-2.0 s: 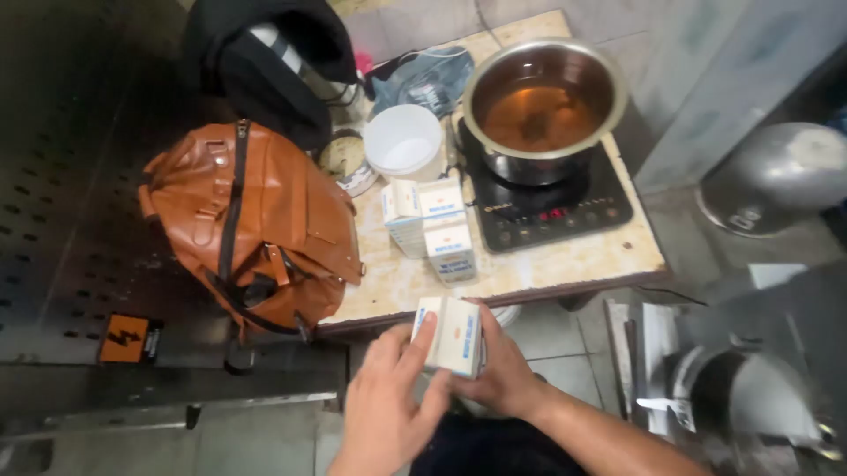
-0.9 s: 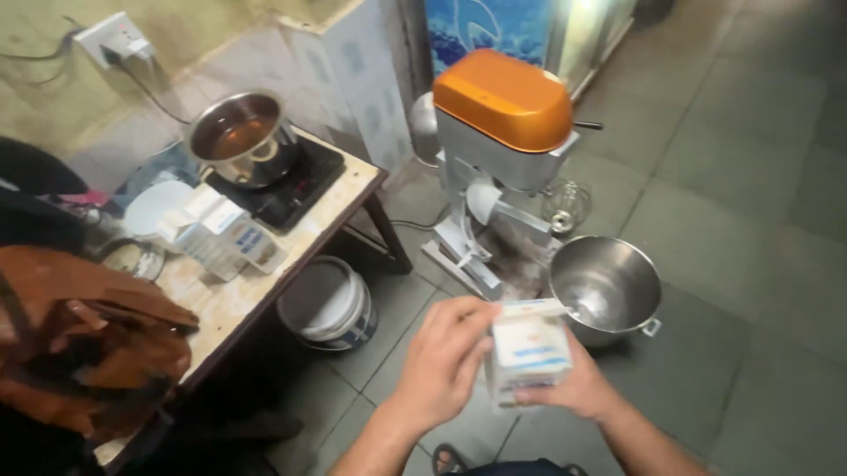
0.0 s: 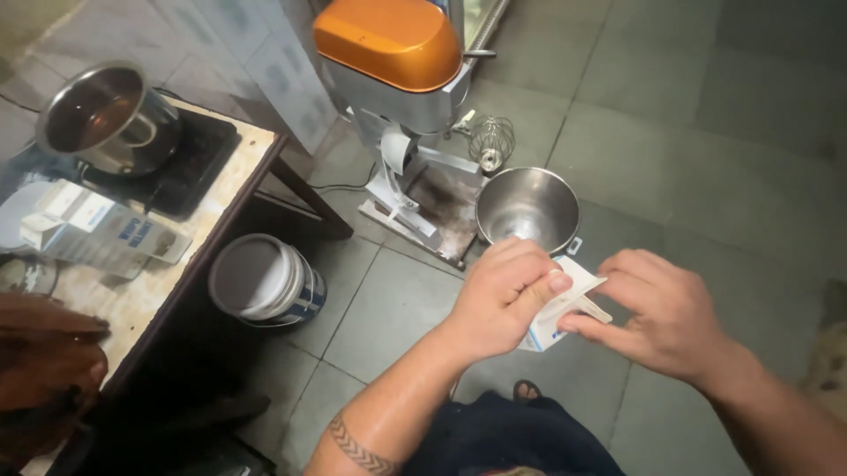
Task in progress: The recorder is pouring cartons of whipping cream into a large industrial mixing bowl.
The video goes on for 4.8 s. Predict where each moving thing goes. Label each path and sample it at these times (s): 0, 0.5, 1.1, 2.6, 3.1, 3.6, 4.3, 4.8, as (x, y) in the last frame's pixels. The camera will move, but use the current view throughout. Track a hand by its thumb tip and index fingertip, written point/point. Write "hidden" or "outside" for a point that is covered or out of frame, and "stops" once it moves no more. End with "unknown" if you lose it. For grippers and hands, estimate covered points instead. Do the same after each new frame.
Whipo Delight cream carton: (556, 304) (465, 303) (482, 308) (498, 302) (522, 302) (566, 282) (756, 257) (781, 281)
left hand: (565, 284)/(556, 283) (451, 240)/(455, 242) (475, 293)/(479, 290) (503, 345)/(490, 286) (497, 337)/(486, 280) (545, 321)/(534, 264) (705, 302)/(695, 245) (717, 305)/(721, 259)
right hand: (566, 326)/(593, 294) (495, 308)/(508, 317) (546, 310)/(550, 294) (512, 299)/(516, 280) (582, 343)/(577, 327) (797, 405)/(811, 398) (844, 263)/outside outside

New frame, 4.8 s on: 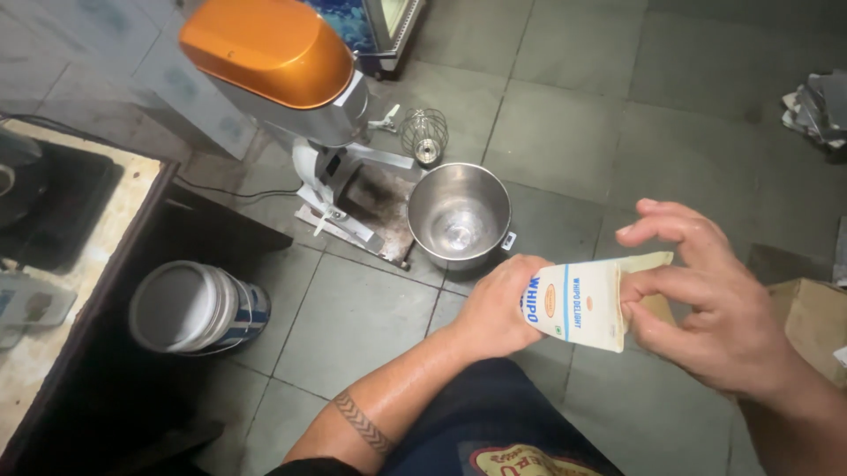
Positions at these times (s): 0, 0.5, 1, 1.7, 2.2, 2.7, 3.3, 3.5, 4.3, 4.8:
Whipo Delight cream carton: (588, 301) (550, 281) (489, 215) (469, 196) (484, 229) (479, 266) (478, 269) (477, 265) (474, 254) (473, 240)
left hand: (552, 321)/(551, 273) (529, 305)/(522, 260) (490, 243)/(480, 199) (466, 209)/(460, 181) (482, 238)/(470, 220) (483, 261)/(474, 258) (479, 260)/(479, 270) (476, 258)/(477, 271) (464, 251)/(473, 265) (467, 236)/(470, 242)
right hand: (627, 309)/(625, 292) (824, 255)/(842, 227) (821, 300)/(806, 310) (791, 375)/outside (609, 297)/(613, 278) (476, 278)/(478, 269) (474, 274)/(474, 280) (472, 265)/(472, 273) (480, 252)/(473, 268) (480, 253)/(474, 263)

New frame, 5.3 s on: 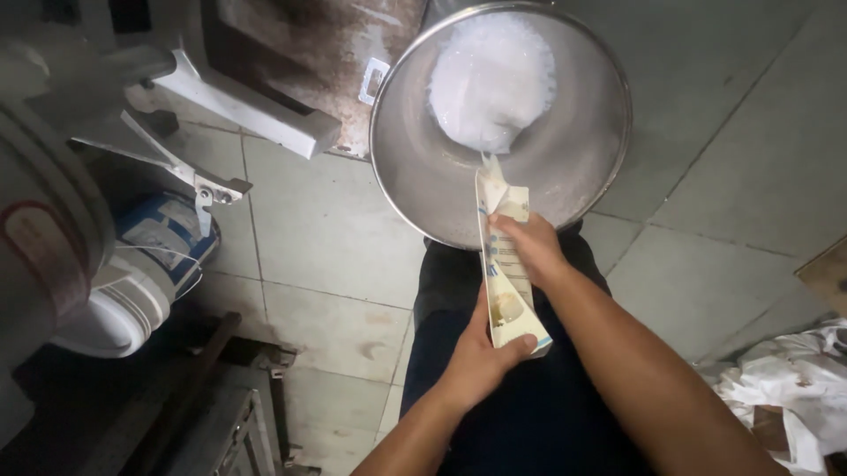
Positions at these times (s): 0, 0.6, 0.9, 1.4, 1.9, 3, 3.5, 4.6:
Whipo Delight cream carton: (510, 271) (475, 248) (464, 233) (461, 223) (466, 214) (488, 234) (495, 258) (498, 246)
left hand: (530, 338)/(496, 276) (444, 279)/(458, 282) (498, 306)/(482, 263) (478, 274)/(443, 267) (468, 266)/(430, 278) (471, 311)/(455, 257) (483, 356)/(474, 294) (473, 325)/(462, 285)
right hand: (492, 219)/(491, 219) (490, 224)/(472, 225) (483, 233)/(469, 230) (480, 231)/(459, 229) (485, 222)/(467, 227) (488, 220)/(479, 212) (507, 189)/(493, 202) (500, 214)/(489, 209)

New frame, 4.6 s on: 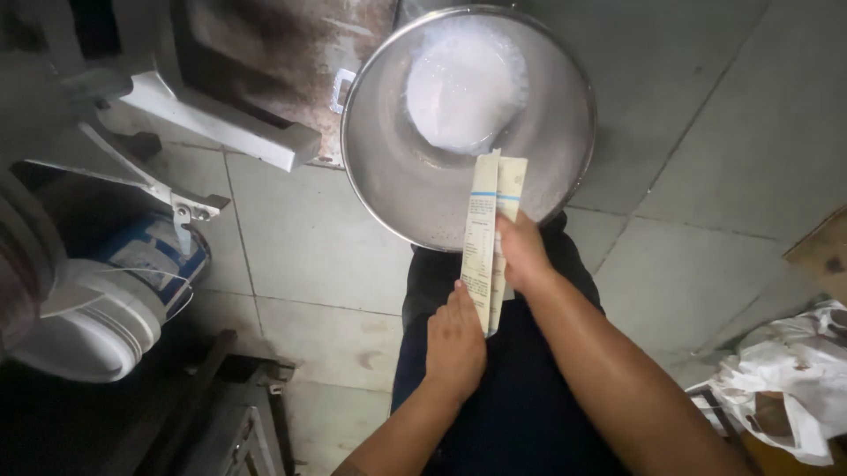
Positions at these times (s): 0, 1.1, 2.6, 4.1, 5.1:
Whipo Delight cream carton: (491, 241) (472, 250) (454, 224) (462, 227) (458, 233)
left hand: (470, 323)/(456, 283) (466, 313)/(481, 328) (472, 288)/(477, 304) (465, 250)/(465, 241) (443, 201)/(444, 222)
right hand: (490, 209)/(480, 204) (461, 237)/(458, 236) (485, 272)/(474, 283) (472, 250)/(463, 258) (462, 248)/(454, 247)

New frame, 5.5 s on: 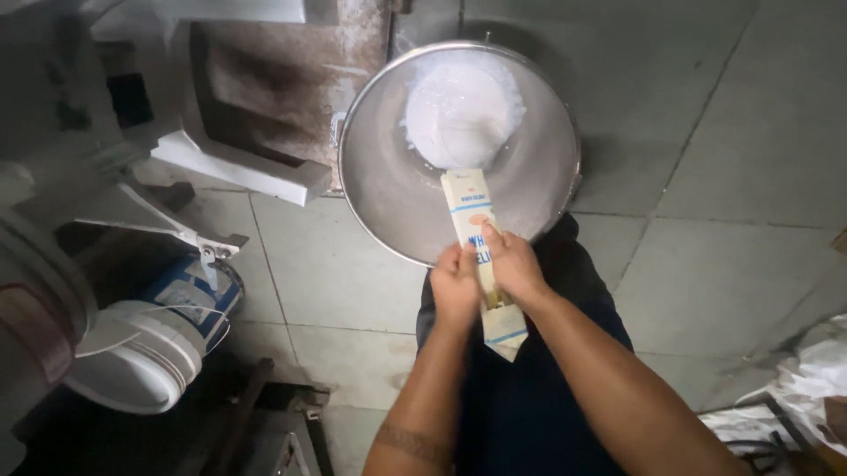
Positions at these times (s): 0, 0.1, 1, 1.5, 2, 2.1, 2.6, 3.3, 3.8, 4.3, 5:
Whipo Delight cream carton: (483, 262) (476, 265) (475, 279) (491, 298) (490, 276) (484, 276) (487, 268) (411, 225) (480, 257) (344, 298) (279, 354)
left hand: (467, 243)/(473, 248) (460, 227)/(466, 229) (446, 203)/(446, 215) (467, 218)/(465, 236) (488, 359)/(480, 327) (475, 360)/(460, 330) (487, 344)/(486, 342) (432, 274)/(442, 299) (457, 293)/(461, 321) (343, 377)/(349, 397) outside
right hand: (484, 227)/(476, 246) (479, 231)/(475, 252) (473, 213)/(474, 233) (479, 220)/(471, 223) (506, 205)/(492, 213) (511, 205)/(495, 211) (514, 204)/(498, 207) (523, 210)/(511, 226) (524, 194)/(501, 209) (668, 286)/(647, 281) outside/(727, 466)

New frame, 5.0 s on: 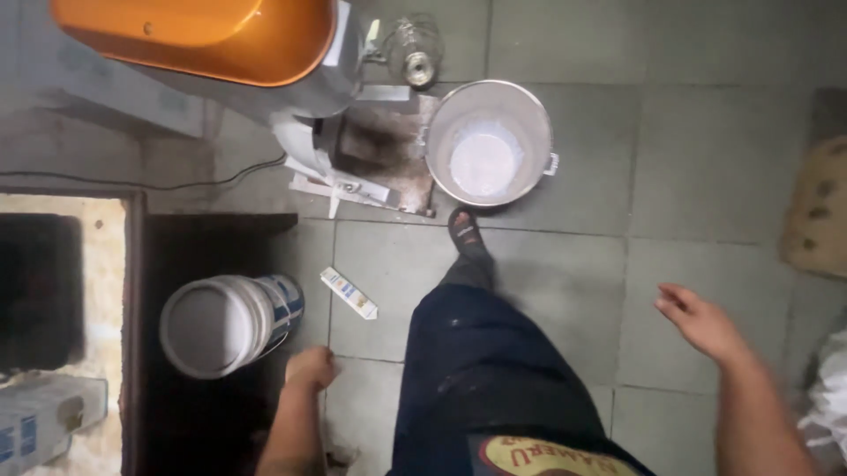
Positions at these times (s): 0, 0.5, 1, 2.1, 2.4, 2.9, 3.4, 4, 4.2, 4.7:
Whipo Delight cream carton: (48, 413) (48, 413) (87, 430) (356, 341) (501, 307) (560, 279) (630, 306) (596, 333) (565, 339) (489, 352)
left hand: (331, 363)/(329, 360) (86, 410)/(63, 403) outside outside/(249, 431) (277, 304)/(340, 279) (413, 329)/(471, 336) outside/(220, 457) (138, 321)/(153, 287) (299, 325)/(284, 315) (395, 455)/(421, 444)
right hand: (661, 303)/(665, 289) (762, 367)/(757, 364) (515, 355)/(512, 354) (353, 444)/(321, 339) (428, 435)/(456, 339) (485, 365)/(505, 324) (550, 380)/(595, 333) (534, 404)/(580, 354) (506, 413)/(550, 356) (469, 432)/(466, 351)

